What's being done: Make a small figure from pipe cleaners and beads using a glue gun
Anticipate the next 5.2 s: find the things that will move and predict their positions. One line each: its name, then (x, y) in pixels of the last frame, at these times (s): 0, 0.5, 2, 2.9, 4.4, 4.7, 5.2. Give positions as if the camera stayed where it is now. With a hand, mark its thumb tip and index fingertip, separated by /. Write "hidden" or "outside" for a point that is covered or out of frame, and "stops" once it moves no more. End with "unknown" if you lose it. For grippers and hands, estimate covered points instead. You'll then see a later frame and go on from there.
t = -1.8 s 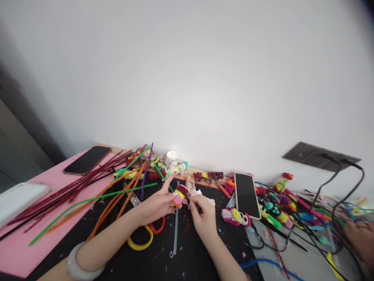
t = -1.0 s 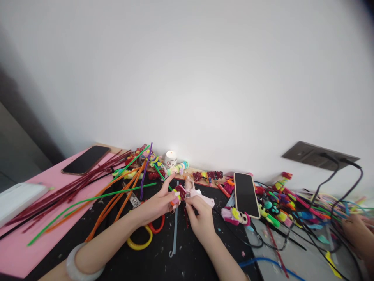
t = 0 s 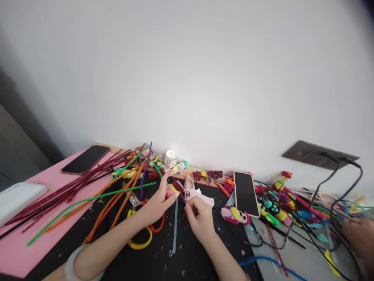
left hand: (180, 193)/(171, 167) (178, 187)/(169, 169) (175, 180)/(169, 170) stops
right hand: (187, 201)/(188, 214) (199, 199)/(194, 187) (189, 199)/(191, 206) (189, 201)/(192, 207) (188, 200)/(193, 208) stops

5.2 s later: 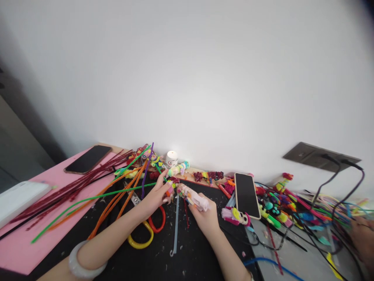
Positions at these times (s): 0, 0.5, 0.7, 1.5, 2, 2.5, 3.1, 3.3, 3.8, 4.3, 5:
small pink, yellow and maroon pipe cleaner figure: (171, 187) (170, 186) (169, 186) (168, 183) (177, 191) (178, 193) (180, 197) (180, 197) (180, 200) (179, 201) (179, 202)
left hand: (175, 180)/(167, 169) (174, 179)/(170, 171) (172, 179)/(170, 171) (175, 181)/(166, 166) (179, 194)/(177, 171) (180, 191)/(175, 173) (185, 194)/(182, 180) (186, 203)/(183, 181) (182, 205)/(187, 185) (181, 209)/(189, 185) (180, 209)/(188, 187)
right hand: (190, 201)/(196, 209) (190, 201)/(194, 208) (190, 201)/(194, 208) (195, 204)/(194, 188) (190, 209)/(188, 209) (193, 201)/(188, 210) (190, 203)/(184, 210) (189, 203)/(184, 211) (188, 201)/(187, 214) (188, 202)/(187, 212) (187, 203)/(184, 196)

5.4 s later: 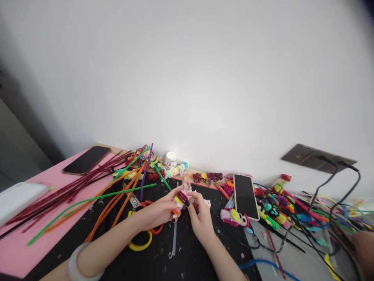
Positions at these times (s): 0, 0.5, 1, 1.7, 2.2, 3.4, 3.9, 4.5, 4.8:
small pink, yellow and maroon pipe cleaner figure: (179, 201) (180, 199) (179, 197) (178, 194) (175, 193) (171, 188) stops
left hand: (183, 207)/(186, 185) (186, 201)/(177, 181) (185, 198)/(178, 178) (182, 190)/(178, 177) (182, 192)/(176, 173) (175, 181)/(172, 173) stops
right hand: (188, 201)/(184, 196) (188, 198)/(188, 194) (187, 201)/(189, 210) (185, 201)/(187, 212) (185, 203)/(187, 213) (197, 199)/(196, 186) (190, 203)/(188, 202) stops

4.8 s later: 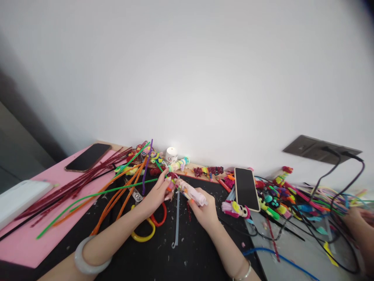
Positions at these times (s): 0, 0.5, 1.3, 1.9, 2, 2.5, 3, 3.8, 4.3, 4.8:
left hand: (174, 176)/(170, 169) (173, 174)/(171, 169) (174, 176)/(170, 167) (175, 177)/(171, 168) (174, 176)/(170, 168) (172, 173)/(172, 171) (174, 176)/(170, 169) (171, 172)/(167, 178) (170, 171)/(170, 169) (180, 187)/(176, 167)
right hand: (190, 197)/(188, 198) (191, 197)/(189, 200) (190, 198)/(189, 200) (190, 198)/(190, 200) (190, 197)/(190, 201) (191, 198)/(191, 201) (191, 198)/(189, 199) (190, 197)/(189, 200) (199, 194)/(196, 181) (190, 199)/(191, 195)

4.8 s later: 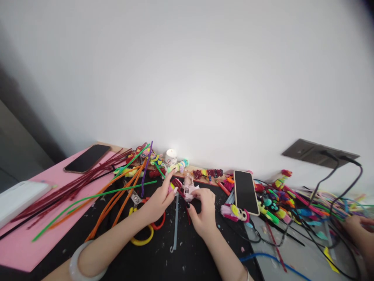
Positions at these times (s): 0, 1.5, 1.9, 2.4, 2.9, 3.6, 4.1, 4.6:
small pink, yellow and maroon pipe cleaner figure: (175, 187) (180, 194) (180, 195) (179, 193) (180, 190) (181, 194) stops
left hand: (179, 190)/(176, 169) (183, 189)/(179, 177) (183, 194)/(179, 175) (185, 195)/(178, 174) (186, 194)/(176, 173) (183, 193)/(173, 174) (184, 188)/(176, 176) (187, 201)/(175, 177)
right hand: (190, 202)/(190, 198) (191, 198)/(187, 207) (189, 197)/(185, 205) (189, 197)/(185, 207) (191, 196)/(189, 206) stops

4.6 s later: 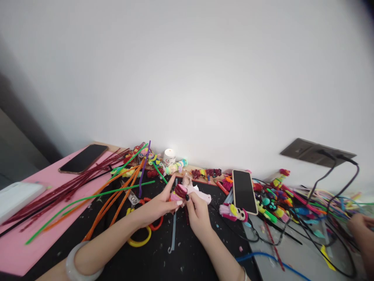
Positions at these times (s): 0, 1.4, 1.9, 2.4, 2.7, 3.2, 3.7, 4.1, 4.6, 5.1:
small pink, yellow and maroon pipe cleaner figure: (178, 194) (178, 194) (178, 193) (178, 194) (178, 194) (178, 192) (177, 190) (172, 190) (171, 186) (170, 184)
left hand: (185, 201)/(174, 177) (184, 201)/(172, 176) (183, 201)/(174, 173) (182, 205)/(173, 175) (183, 203)/(173, 176) (182, 194)/(175, 174) (181, 192)/(178, 171) (179, 188)/(173, 169) (173, 182)/(178, 173) (173, 180)/(171, 180)
right hand: (187, 197)/(187, 208) (188, 198)/(187, 208) (189, 197)/(186, 207) (188, 198)/(186, 209) (188, 199)/(187, 209) (187, 199)/(186, 211) (185, 202)/(181, 211) (196, 197)/(190, 190) (197, 193)/(196, 182) (189, 196)/(188, 201)

